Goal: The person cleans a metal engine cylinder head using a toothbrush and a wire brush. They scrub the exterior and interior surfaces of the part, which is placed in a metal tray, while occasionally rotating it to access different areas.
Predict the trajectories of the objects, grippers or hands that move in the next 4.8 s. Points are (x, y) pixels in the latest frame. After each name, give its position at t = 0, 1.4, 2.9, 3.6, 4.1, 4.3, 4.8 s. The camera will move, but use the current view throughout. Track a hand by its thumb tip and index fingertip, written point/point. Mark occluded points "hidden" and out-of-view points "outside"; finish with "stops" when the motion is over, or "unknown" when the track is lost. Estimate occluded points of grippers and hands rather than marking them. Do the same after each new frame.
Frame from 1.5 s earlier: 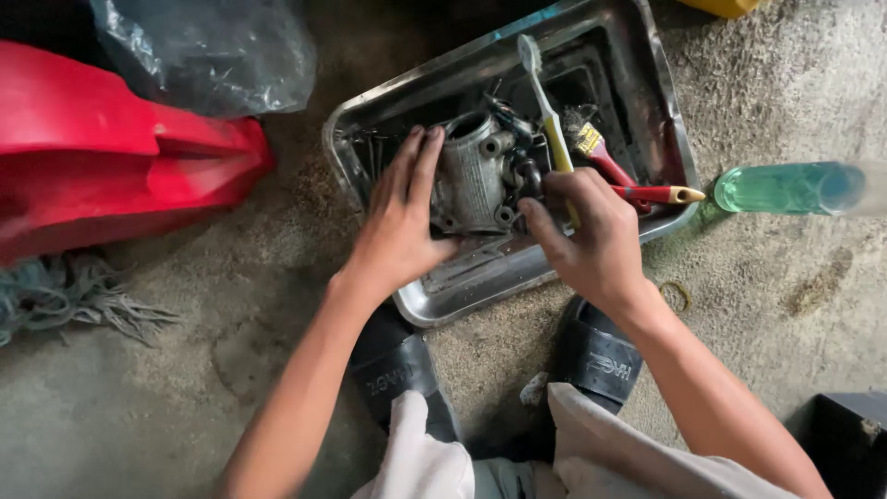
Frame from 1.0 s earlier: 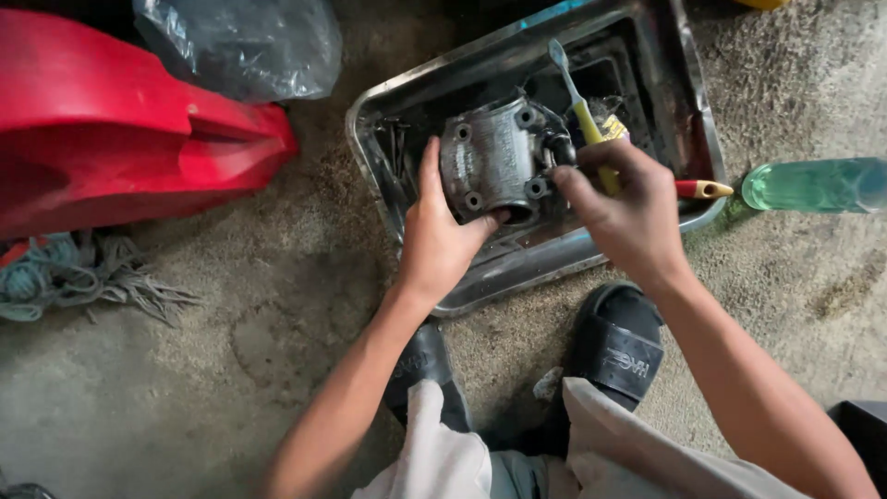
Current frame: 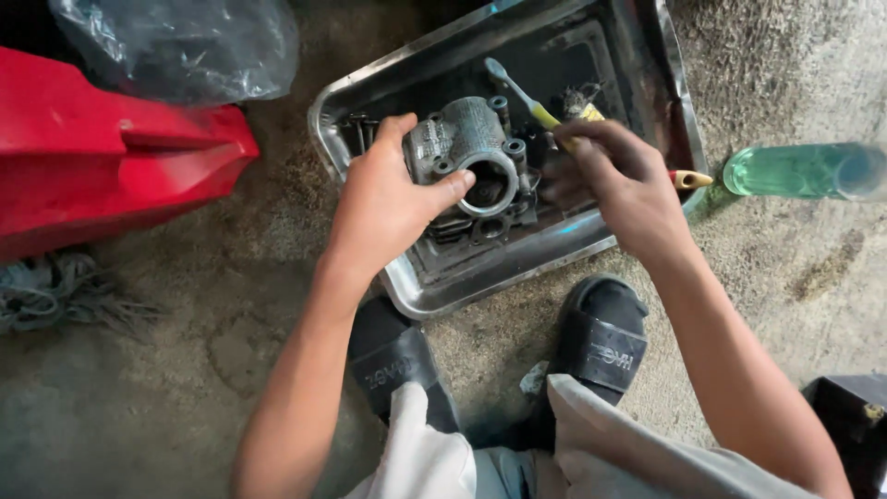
metal engine cylinder head: (471, 166) (473, 156) (453, 142) (462, 145) (466, 145) (459, 146) (457, 148)
yellow and white toothbrush: (545, 116) (506, 234) (514, 213) (541, 222) (547, 213) (532, 203) (512, 231)
left hand: (470, 179)/(409, 115) (482, 180)/(418, 107) (459, 158)/(399, 90) (469, 166)/(405, 98) stops
right hand: (581, 144)/(560, 133) (510, 284)/(505, 232) (512, 232)/(508, 215) (537, 221)/(522, 222) (545, 222)/(535, 202) (534, 206)/(521, 190) (519, 275)/(500, 242)

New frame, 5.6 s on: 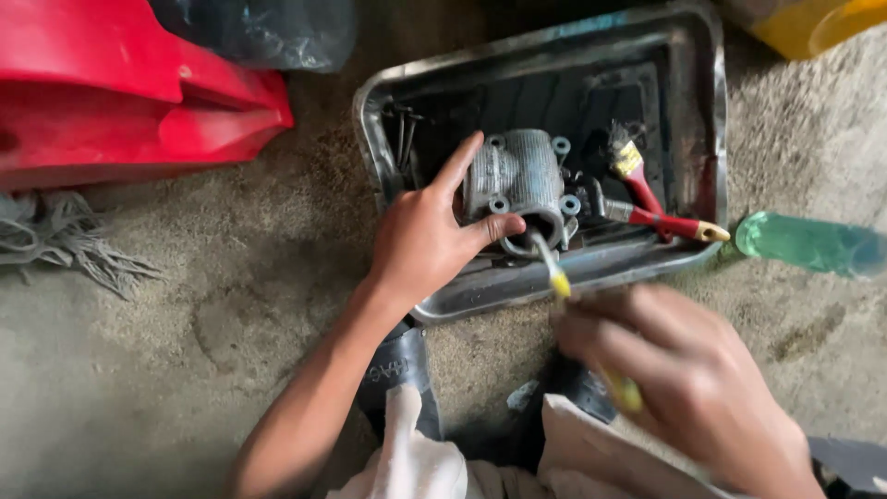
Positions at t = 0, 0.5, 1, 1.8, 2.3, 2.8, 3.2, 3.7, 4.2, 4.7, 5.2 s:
metal engine cylinder head: (517, 191) (517, 194) (516, 200) (516, 199) (517, 200) (519, 210) (523, 200) (524, 191) (518, 197) stops
yellow and white toothbrush: (575, 308) (579, 280) (627, 240) (557, 287) (559, 294) (562, 330) (551, 300) (569, 299) (572, 287) (580, 272) (612, 319)
left hand: (522, 228)/(469, 133) (523, 220)/(466, 128) (524, 221)/(462, 126) (524, 219)/(459, 128) (523, 231)/(465, 132) (521, 255)/(480, 142) (528, 232)/(475, 129) (532, 223)/(479, 121) (526, 231)/(466, 136) stops
right hand: (580, 366)/(558, 328) (584, 339)/(576, 306) (653, 217)/(643, 228) (569, 268)/(571, 270) (549, 313)/(565, 307) (544, 336)/(564, 343) (521, 305)/(546, 306) (524, 289)/(546, 289) (539, 295)/(554, 291) (539, 301)/(555, 299) (586, 344)/(599, 334)

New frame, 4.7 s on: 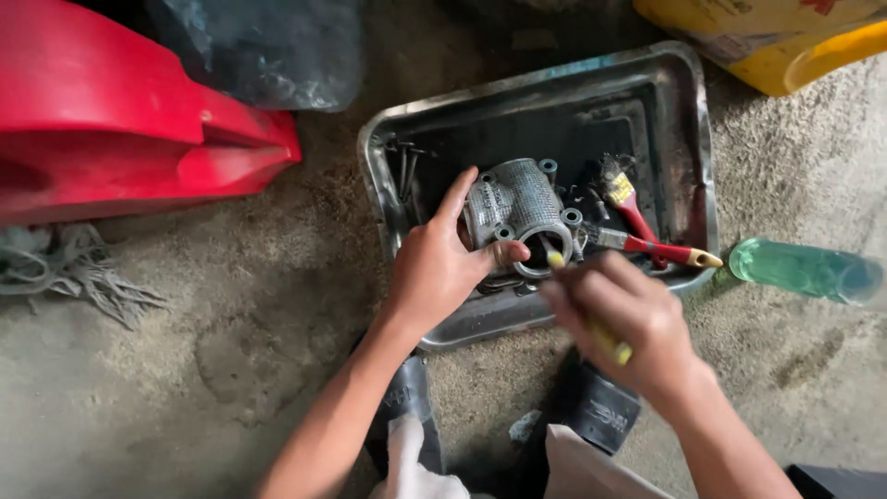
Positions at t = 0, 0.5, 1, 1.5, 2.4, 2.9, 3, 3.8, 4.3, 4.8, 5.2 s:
yellow and white toothbrush: (581, 292) (613, 339) (627, 235) (699, 339) (570, 291) (554, 317) (558, 306) (538, 300) (560, 281) stops
left hand: (530, 252)/(466, 169) (524, 250)/(463, 168) (518, 244)/(463, 157) (511, 246)/(462, 159) (514, 247)/(458, 163) (514, 251)/(458, 165) (515, 252)/(460, 164) (515, 248)/(456, 157) (511, 247)/(453, 163) (511, 250)/(451, 162) (516, 244)/(452, 156)
right hand: (542, 321)/(557, 319) (589, 363)/(601, 353) (615, 235)/(617, 223) (727, 363)/(725, 339) (577, 308)/(564, 283) (555, 344)/(552, 321) (551, 333)/(547, 313) (541, 326)/(539, 309) (550, 318)/(546, 292) (575, 319)/(571, 307) (571, 303)/(563, 282)

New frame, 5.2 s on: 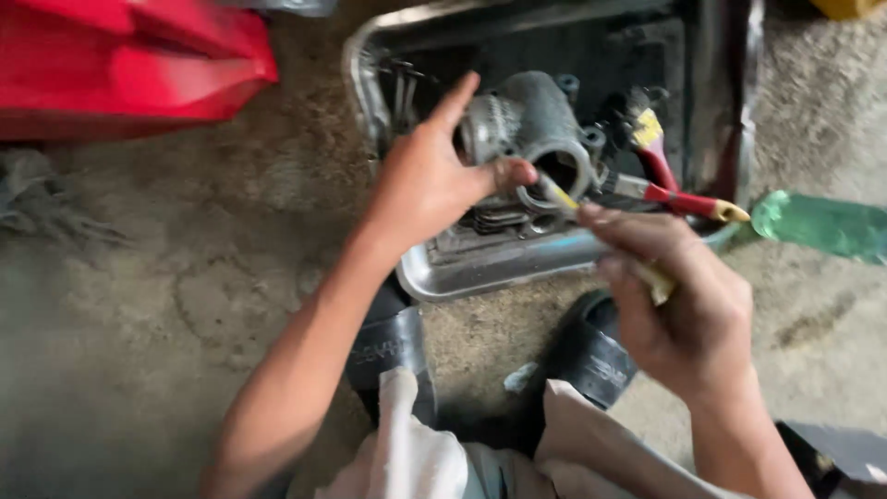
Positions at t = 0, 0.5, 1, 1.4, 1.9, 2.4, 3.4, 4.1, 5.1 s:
metal engine cylinder head: (531, 150) (532, 146) (571, 138) (589, 125) (567, 134) (559, 116) (574, 86) (571, 80) (565, 83)
yellow and white toothbrush: (596, 229) (607, 246) (647, 254) (702, 231) (638, 295) outside (640, 238) (613, 239) (691, 188)
left hand: (535, 181)/(464, 73) (537, 179)/(466, 74) (585, 177)/(502, 52) (587, 173)/(524, 42) (531, 167)/(548, 32) (538, 121)/(536, 20) (576, 15)/outside (580, 9)/outside (578, 7)/outside
right hand: (601, 249)/(595, 223) (591, 295)/(598, 273) (629, 367)/(646, 332) (686, 335)/(677, 295) (680, 388)/(654, 359) outside/(886, 367) (634, 301)/(636, 242) (613, 272)/(609, 234) (708, 229)/(701, 187)

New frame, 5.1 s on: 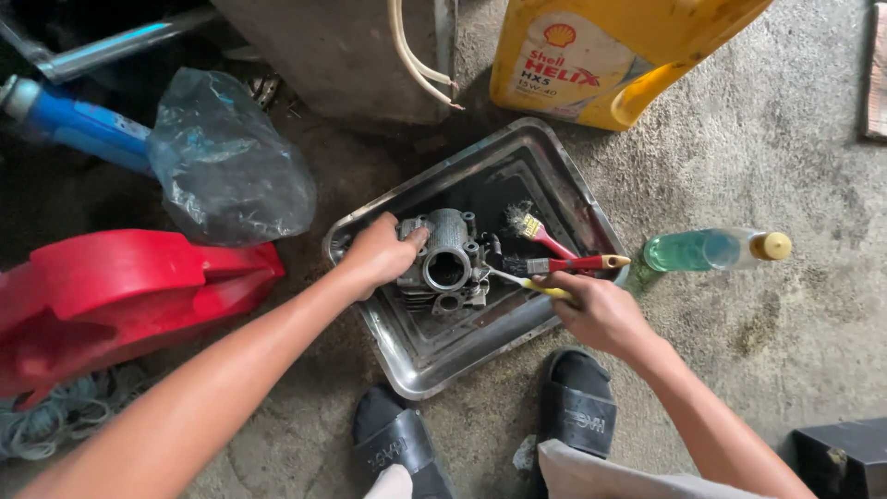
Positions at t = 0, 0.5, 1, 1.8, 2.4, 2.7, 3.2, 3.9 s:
metal engine cylinder head: (442, 259) (438, 260) (433, 271) (436, 273) (433, 256) (446, 266) (448, 276) (453, 281)
yellow and white toothbrush: (538, 287) (544, 317) (501, 314) (493, 314) (493, 344) (485, 311) (503, 358) (489, 329)
left hand: (426, 230)/(400, 223) (422, 230)/(396, 231) (390, 277)/(408, 274) (397, 318)/(444, 258) (429, 316)/(411, 212) (443, 323)/(434, 221) (428, 329)/(444, 239) (432, 336)/(453, 253)
right hand: (559, 307)/(544, 284) (562, 345)/(547, 325) (515, 351)/(511, 317) (504, 342)/(499, 309) (516, 382)/(506, 339) (504, 351)/(497, 308) (520, 385)/(511, 346) (500, 354)/(493, 321)

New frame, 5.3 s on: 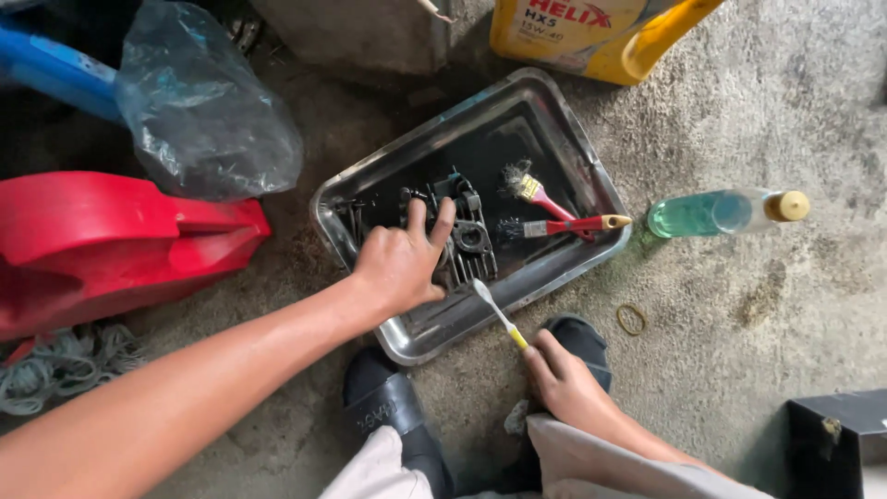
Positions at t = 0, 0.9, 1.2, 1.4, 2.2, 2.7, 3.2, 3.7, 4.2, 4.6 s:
yellow and white toothbrush: (511, 330) (511, 305) (504, 307) (512, 310) (510, 289) (526, 284) (516, 263) (524, 257) (537, 233) (525, 233)
left hand: (440, 298)/(445, 198) (443, 296)/(443, 197) (442, 292)/(439, 191) (442, 293)/(439, 193) (443, 295)/(439, 196) (443, 291)/(439, 193) (444, 287)/(441, 191) (461, 264)/(443, 198) (443, 239)/(446, 199) (425, 241)/(421, 190)
right hand: (527, 348)/(530, 358) (512, 321)/(511, 337) (509, 329)/(506, 343) (514, 322)/(515, 334) (518, 305)/(527, 314) (532, 292)/(537, 295) (521, 287)/(530, 301) (530, 278)/(530, 301) (545, 249)/(548, 263) (534, 244)/(543, 252)

